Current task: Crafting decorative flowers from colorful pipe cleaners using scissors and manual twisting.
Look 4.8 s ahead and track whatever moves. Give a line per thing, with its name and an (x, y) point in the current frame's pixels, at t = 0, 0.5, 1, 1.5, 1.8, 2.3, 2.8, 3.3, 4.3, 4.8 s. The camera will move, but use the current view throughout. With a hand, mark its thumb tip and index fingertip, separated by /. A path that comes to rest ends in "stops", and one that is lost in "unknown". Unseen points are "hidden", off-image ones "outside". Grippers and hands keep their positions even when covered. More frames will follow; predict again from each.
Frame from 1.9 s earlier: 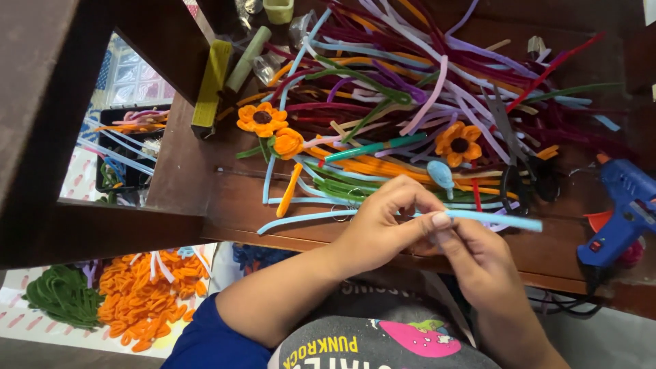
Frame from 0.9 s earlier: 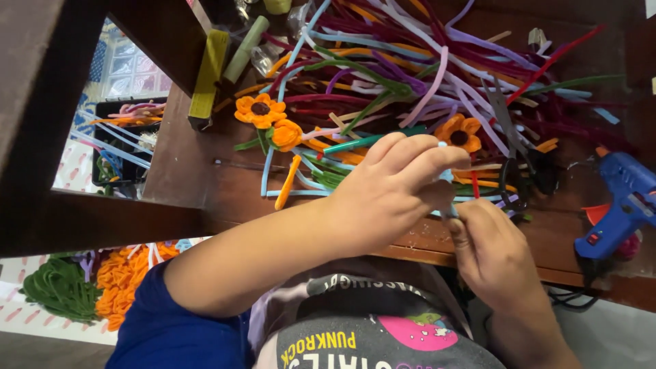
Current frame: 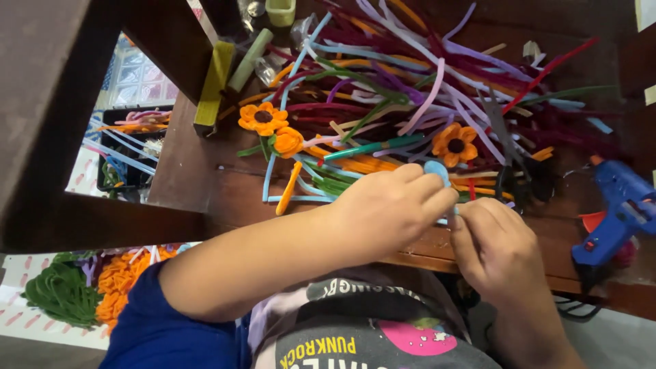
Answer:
left hand: (431, 204)/(432, 206) (451, 205)/(453, 199) (447, 207)/(452, 203) (452, 210)/(465, 189) (449, 207)/(447, 210) (443, 211)/(442, 207) (453, 214)/(453, 209) (449, 209)/(447, 211) (449, 206)/(459, 204) (443, 209)/(464, 217)
right hand: (457, 219)/(453, 220) (457, 218)/(447, 210) (450, 219)/(438, 229) (453, 221)/(432, 233) (448, 221)/(430, 237) (446, 219)/(447, 212) (459, 225)/(454, 220) (444, 226)/(439, 217) (450, 218)/(421, 233) (447, 228)/(433, 247)

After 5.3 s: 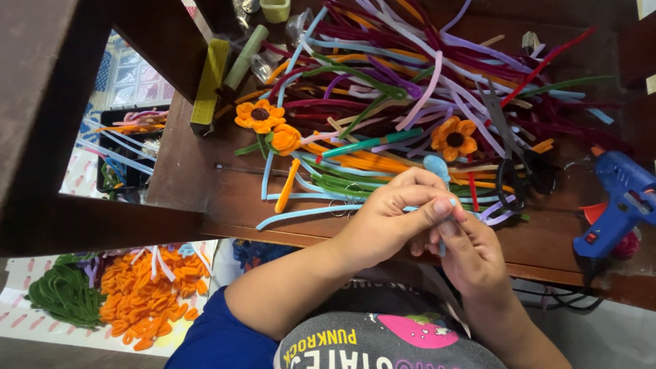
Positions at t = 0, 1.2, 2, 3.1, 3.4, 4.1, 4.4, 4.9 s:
light blue pipe cleaner: (452, 206) (448, 204) (446, 207) (438, 218) (442, 222) (442, 225) (459, 225) (455, 233)
left hand: (444, 202)/(459, 203) (437, 211)/(444, 198) (439, 207)/(443, 199) (417, 223)/(412, 221) (424, 220)/(414, 217) (439, 233)/(429, 226) (442, 225)/(435, 227) (443, 231)/(434, 231)
right hand: (448, 220)/(432, 241) (459, 209)/(459, 210) (448, 221)/(435, 212) (442, 230)/(448, 234) (441, 232)/(442, 205) (449, 232)/(453, 228) (452, 238)/(481, 222) (467, 246)/(474, 252)

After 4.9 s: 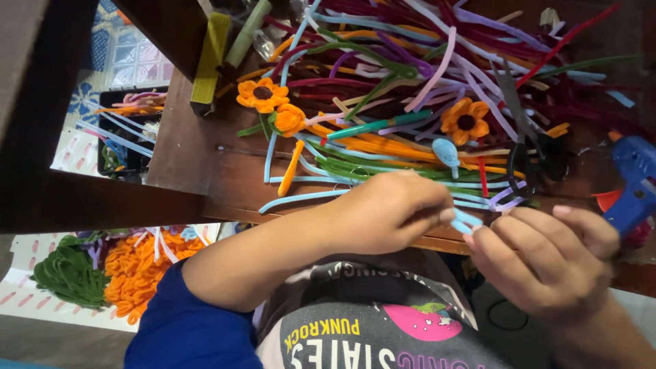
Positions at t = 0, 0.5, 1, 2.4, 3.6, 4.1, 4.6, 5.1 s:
light blue pipe cleaner: (463, 220) (475, 217) (473, 200) (463, 218) (461, 201) (453, 198) (466, 205) (470, 207)
left hand: (451, 218)/(441, 218) (445, 218)/(444, 218) (455, 208)/(453, 203) (452, 226)/(447, 220) (453, 211)/(454, 196) (449, 213)/(451, 205) (456, 222)/(458, 208) (454, 218)/(449, 213)
right hand: (475, 233)/(482, 240) (468, 209)/(469, 222) (462, 218)/(462, 216) (468, 226)/(472, 219) (462, 217)/(450, 213) (448, 218)/(440, 224) (478, 207)/(473, 204) (476, 213)/(472, 207)

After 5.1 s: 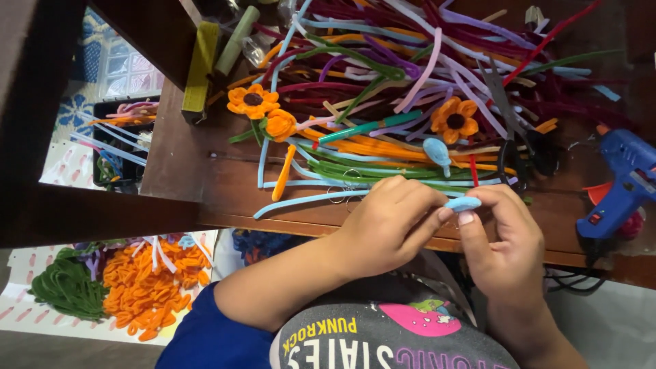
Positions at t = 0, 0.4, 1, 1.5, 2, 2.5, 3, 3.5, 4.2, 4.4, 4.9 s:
left hand: (446, 216)/(442, 211) (442, 205)/(440, 199) (438, 191)/(442, 193) (448, 207)/(443, 197) (437, 197)/(442, 209) (445, 210)/(443, 199) (452, 215)/(437, 215) (445, 211)/(444, 190) (442, 214)/(440, 206) (442, 214)/(440, 207) (446, 223)/(449, 222)
right hand: (468, 210)/(465, 204) (460, 212)/(461, 207) (455, 205)/(445, 207) (464, 203)/(463, 201) (457, 208)/(452, 202) (475, 193)/(464, 196) (478, 190)/(466, 203) (465, 201)/(457, 197) (452, 213)/(453, 207) (453, 213)/(453, 208) (458, 218)/(444, 215)

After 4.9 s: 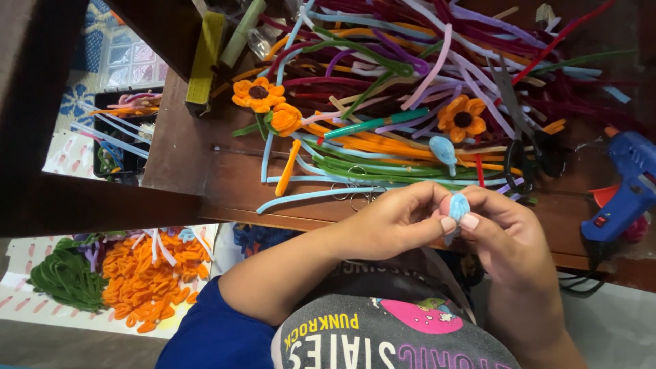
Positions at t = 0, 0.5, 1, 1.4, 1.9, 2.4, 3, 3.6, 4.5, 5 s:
light blue pipe cleaner: (458, 208) (453, 206) (448, 213) (449, 210) (446, 214) (456, 211) (448, 227) (446, 229) (444, 231) (441, 233)
left hand: (452, 221)/(454, 220) (448, 214)/(445, 213) (454, 229)/(446, 223) (449, 224)/(447, 212) (449, 224)/(449, 221) (445, 220)/(448, 213) (440, 232)/(434, 217) (436, 232)/(454, 224) (436, 241)/(424, 226) (432, 244)/(420, 231)
right hand: (464, 217)/(449, 213) (459, 219)/(456, 213) (460, 220)/(458, 222) (462, 220)/(460, 213) (462, 221)/(461, 221) (460, 223)/(455, 209) (455, 230)/(452, 250) (459, 233)/(465, 255) (451, 231)/(451, 251) (450, 237)/(447, 254)

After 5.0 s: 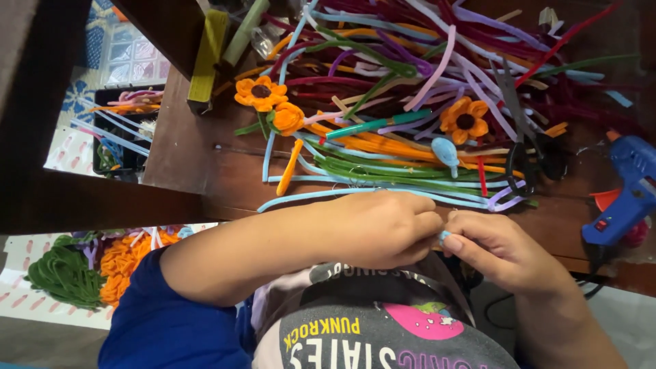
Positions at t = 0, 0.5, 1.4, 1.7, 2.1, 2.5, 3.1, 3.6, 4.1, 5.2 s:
light blue pipe cleaner: (444, 236) (442, 233) (448, 216) (450, 212) (446, 214) (446, 220) (442, 223) (448, 219) (458, 211) (458, 207)
left hand: (434, 247)/(423, 233) (434, 243)/(421, 231) (441, 222)/(434, 222) (444, 231)/(444, 219) (445, 233)/(442, 218) (445, 233)/(447, 230) (440, 234)/(435, 230) (445, 237)/(445, 222) (437, 225)/(439, 218) (438, 225)/(438, 218)
right hand: (453, 241)/(450, 257) (449, 234)/(448, 252) (453, 223)/(452, 225) (457, 225)/(454, 216) (453, 229)/(451, 220) (450, 232)/(446, 226) (451, 235)/(448, 232) (460, 226)/(459, 225) (473, 204)/(465, 204) (471, 192)/(458, 213)

